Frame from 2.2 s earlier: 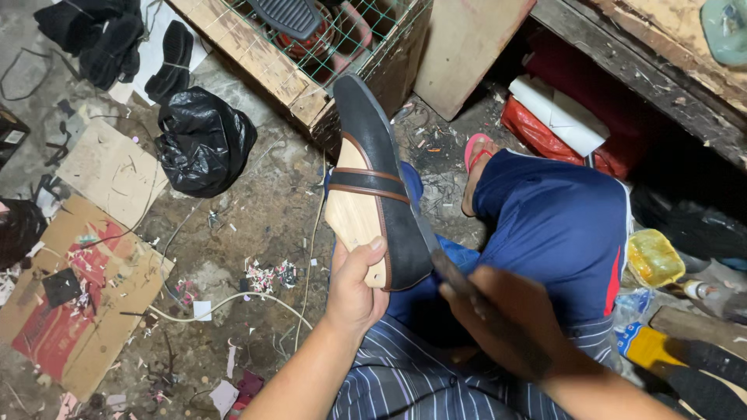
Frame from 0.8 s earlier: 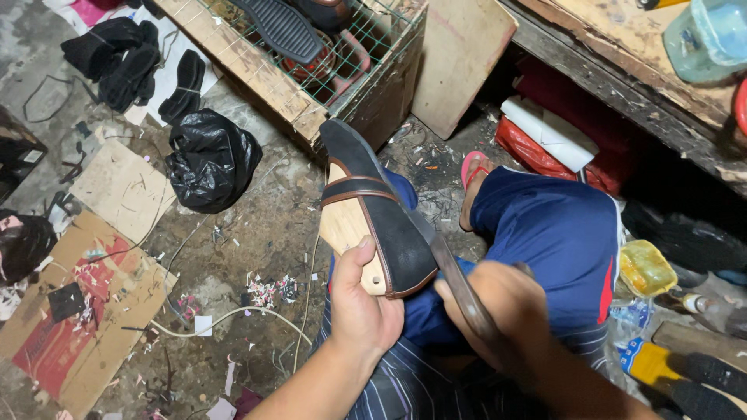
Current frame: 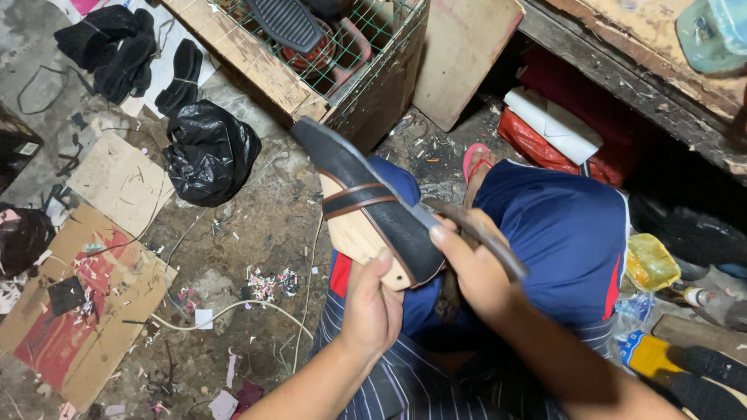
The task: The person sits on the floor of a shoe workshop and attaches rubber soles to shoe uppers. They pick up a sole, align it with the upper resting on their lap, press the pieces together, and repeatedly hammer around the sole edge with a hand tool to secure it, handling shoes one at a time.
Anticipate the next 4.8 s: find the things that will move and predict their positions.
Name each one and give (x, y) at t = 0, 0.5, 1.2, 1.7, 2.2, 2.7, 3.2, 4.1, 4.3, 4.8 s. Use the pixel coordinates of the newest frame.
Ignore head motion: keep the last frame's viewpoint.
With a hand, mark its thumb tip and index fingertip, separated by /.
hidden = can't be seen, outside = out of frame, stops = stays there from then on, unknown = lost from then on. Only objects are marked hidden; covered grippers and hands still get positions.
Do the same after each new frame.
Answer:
black shoe with brown-trimmed strap on a wooden last: (365, 207) (351, 215) (362, 214) (370, 210) (370, 212) (373, 211) (379, 230) (388, 266) (387, 259) (391, 247)
metal hammering tool: (476, 237) (453, 246) (458, 287) (441, 247) (454, 283) (489, 300) (490, 240) (491, 291) (490, 261) (483, 258)
left hand: (387, 252)/(400, 220) (319, 143)/(309, 133) (347, 142)/(324, 124) (363, 140)/(334, 120) (367, 136)/(340, 111) (368, 137)/(341, 104) (382, 161)/(362, 132) (374, 180)/(372, 180) (373, 174)/(372, 162) (391, 162)/(378, 144)
right hand: (439, 235)/(433, 219) (423, 254)/(424, 239) (426, 275)/(444, 274) (405, 244)/(423, 248) (424, 271)/(438, 270) (440, 290)/(454, 285) (455, 246)/(473, 266) (447, 295)/(459, 301) (448, 271)/(463, 287) (435, 266)/(443, 272)

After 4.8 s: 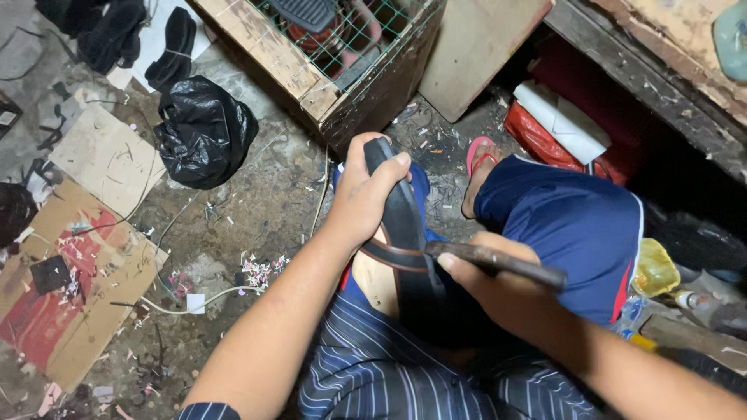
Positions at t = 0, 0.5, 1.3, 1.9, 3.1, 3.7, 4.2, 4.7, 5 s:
black shoe with brown-trimmed strap on a wooden last: (400, 245) (406, 251) (400, 244) (405, 267) (413, 244) (405, 260) stops
metal hammering tool: (496, 261) (475, 269) (497, 284) (504, 281) (475, 136) (526, 237) (454, 230) (450, 207) (542, 183)
left hand: (406, 158)/(391, 137) (395, 159)/(391, 158) (389, 155)/(391, 145) (380, 168)/(392, 174) (391, 129)/(409, 155) (390, 131)/(410, 171) (403, 130)/(415, 168) (401, 127)/(422, 161) (428, 179)/(415, 160)
right hand: (446, 267)/(453, 274) (440, 253)/(459, 264) (451, 273)/(449, 256) (460, 291)/(469, 285) (421, 159)/(428, 163) (487, 248)/(486, 196) (423, 220)/(429, 182) (414, 197)/(418, 160) (500, 176)/(516, 179)

